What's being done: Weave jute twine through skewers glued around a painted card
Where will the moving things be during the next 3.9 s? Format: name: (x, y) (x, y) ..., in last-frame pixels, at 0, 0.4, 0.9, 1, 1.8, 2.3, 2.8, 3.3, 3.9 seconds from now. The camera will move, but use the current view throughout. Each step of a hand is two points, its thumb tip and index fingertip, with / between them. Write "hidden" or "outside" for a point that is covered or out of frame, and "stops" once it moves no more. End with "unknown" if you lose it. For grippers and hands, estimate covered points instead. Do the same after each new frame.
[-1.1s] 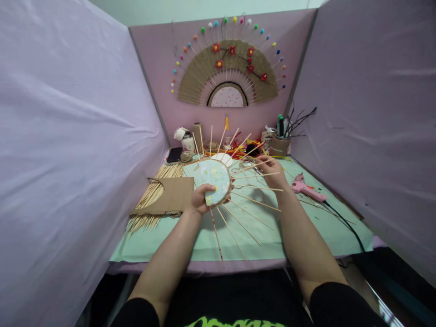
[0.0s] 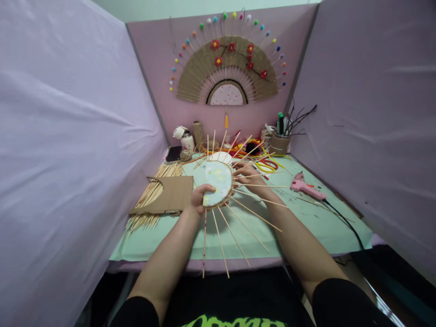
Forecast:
painted semicircular card with skewers: (218, 184) (222, 186) (220, 191) (220, 191) (217, 188) (215, 187) (222, 195) (226, 202) (226, 204)
loose length of jute twine: (236, 170) (238, 170) (235, 173) (236, 173) (245, 166) (250, 164) (248, 165) (239, 170) (239, 170)
left hand: (215, 191)/(229, 177) (218, 189)/(232, 178) (218, 189)/(229, 179) (218, 190)/(230, 180) (213, 187)/(226, 174) (211, 187)/(226, 176) (219, 193)/(237, 187) (222, 189)/(237, 188) (224, 193)/(238, 186)
right hand: (233, 177)/(232, 176) (234, 173)/(235, 177) (234, 174)/(234, 175) (234, 173)/(235, 174) (253, 162)/(254, 158) (269, 155)/(268, 155) (253, 160)/(254, 162) (238, 167)/(240, 170) (238, 167)/(241, 171)

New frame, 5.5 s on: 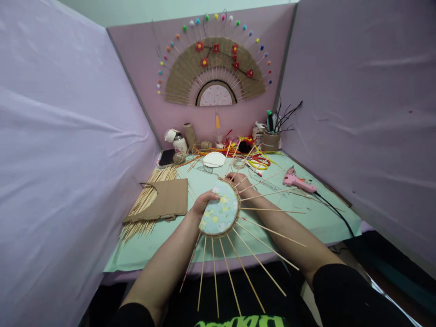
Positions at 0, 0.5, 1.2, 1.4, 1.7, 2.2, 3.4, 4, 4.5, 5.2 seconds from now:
painted semicircular card with skewers: (221, 209) (224, 211) (218, 206) (212, 202) (220, 209) (226, 215) (227, 214) (225, 214) (221, 204) (219, 200)
loose length of jute twine: (226, 175) (224, 174) (237, 167) (238, 166) (240, 164) (241, 165) (223, 176) (240, 165) (237, 165) (237, 168)
left hand: (218, 198)/(230, 190) (223, 190)/(236, 189) (217, 186)/(229, 182) (214, 184)/(228, 181) (223, 190)/(239, 190) (230, 196)/(246, 203) (230, 192)/(236, 182) (233, 196)/(240, 190) (222, 184)/(222, 177) (217, 181)/(209, 173)
right hand: (226, 180)/(225, 183) (224, 173)/(223, 176) (246, 172)/(241, 164) (243, 168)/(242, 165) (252, 155)/(252, 153) (253, 155)/(253, 155) (220, 175)/(224, 178) (248, 155)/(250, 156) (242, 163)/(244, 164) (240, 175)/(242, 176)

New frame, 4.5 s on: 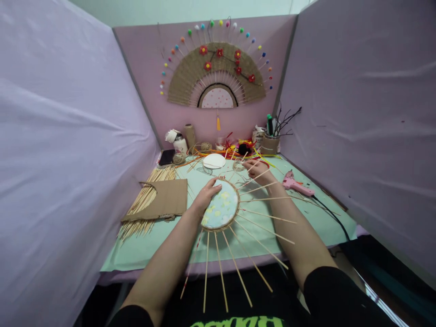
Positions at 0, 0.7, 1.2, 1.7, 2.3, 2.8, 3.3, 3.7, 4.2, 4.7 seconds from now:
painted semicircular card with skewers: (221, 204) (219, 200) (217, 203) (217, 205) (218, 205) (209, 195) (211, 196) (210, 196) (211, 202) (213, 202)
loose length of jute twine: (238, 167) (238, 170) (237, 170) (239, 167) (239, 168) (233, 181) (235, 173) (235, 173) (239, 168) (239, 169)
left hand: (223, 185)/(223, 178) (218, 182)/(210, 173) (214, 185)/(216, 173) (218, 187)/(221, 178) (218, 187)/(221, 179) (201, 178)/(201, 171) (202, 179)/(200, 167) (202, 179)/(200, 166) (211, 183)/(213, 172) (213, 183)/(214, 174)
right hand: (242, 165)/(244, 167) (240, 176)/(243, 178) (241, 177)/(246, 178) (250, 158)/(248, 159) (259, 151)/(257, 158) (232, 188)/(235, 189) (240, 175)/(242, 178) (240, 177)/(242, 179) (254, 155)/(250, 155) (254, 156)/(256, 156)

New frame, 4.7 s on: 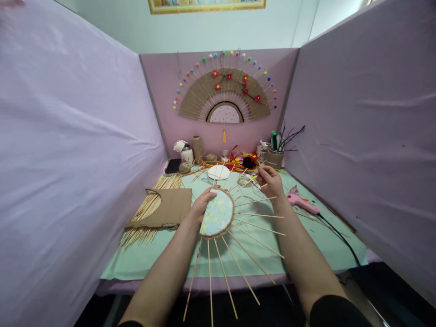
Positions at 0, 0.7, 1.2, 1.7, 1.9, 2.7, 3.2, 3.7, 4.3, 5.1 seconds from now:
painted semicircular card with skewers: (217, 213) (212, 203) (215, 206) (219, 205) (220, 205) (216, 203) (212, 202) (216, 208) (204, 196) (216, 197)
loose length of jute twine: (245, 182) (237, 197) (231, 187) (232, 187) (232, 187) (235, 189) (243, 183) (246, 188) (238, 196) (236, 192)
left hand: (218, 194)/(220, 185) (204, 186)/(201, 179) (207, 188)/(205, 181) (217, 194)/(219, 190) (218, 195)/(221, 191) (213, 194)/(215, 186) (207, 190)/(214, 186) (214, 195)/(221, 192) (197, 185)/(202, 178) (210, 187)/(214, 185)
right hand: (260, 170)/(261, 170) (237, 199)/(239, 203) (226, 199)/(222, 186) unknown

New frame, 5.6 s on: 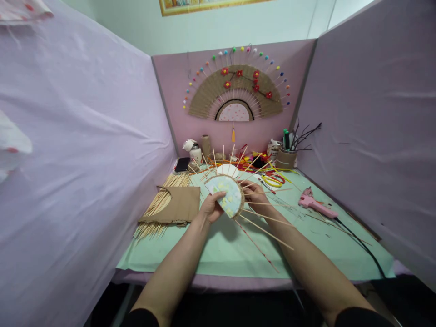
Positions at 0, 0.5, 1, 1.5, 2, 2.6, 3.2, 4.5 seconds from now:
painted semicircular card with skewers: (225, 195) (219, 194) (217, 194) (212, 193) (213, 192) (209, 190) (217, 189) (213, 189)
loose length of jute twine: (243, 189) (239, 191) (238, 194) (251, 189) (254, 191) (244, 198) (236, 191) (235, 193)
left hand: (227, 193)/(228, 184) (219, 190)/(223, 182) (215, 193)/(218, 179) (211, 191)/(214, 178) (212, 190)/(214, 177) (208, 186)/(212, 176) (215, 184)/(218, 180) (214, 191)/(215, 176)
right hand: (238, 190)/(234, 183) (237, 191)/(234, 190) (237, 194)/(233, 193) (256, 179)/(253, 175) (272, 172)/(271, 170) (238, 216)/(240, 219) (235, 197)/(233, 185) (236, 196)/(235, 194)

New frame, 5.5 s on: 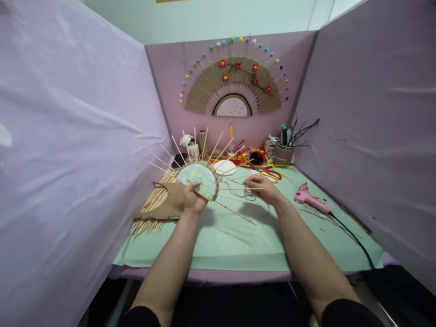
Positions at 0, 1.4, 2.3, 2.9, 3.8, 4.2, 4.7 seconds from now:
painted semicircular card with skewers: (198, 181) (208, 181) (201, 178) stops
loose length of jute twine: (244, 187) (232, 189) (250, 188) (251, 189) (250, 190) (250, 190) (234, 194)
left hand: (200, 182)/(198, 170) (218, 184)/(223, 175) (210, 180)/(210, 170) (207, 179)/(206, 169) (210, 181)/(208, 170) (207, 179)/(207, 170) (206, 178)/(211, 170)
right hand: (245, 183)/(245, 185) (232, 190)/(232, 191) (259, 173)/(256, 169) (257, 174)/(257, 172) (261, 170)/(263, 176) (258, 172)/(260, 176) (221, 218)/(224, 222)

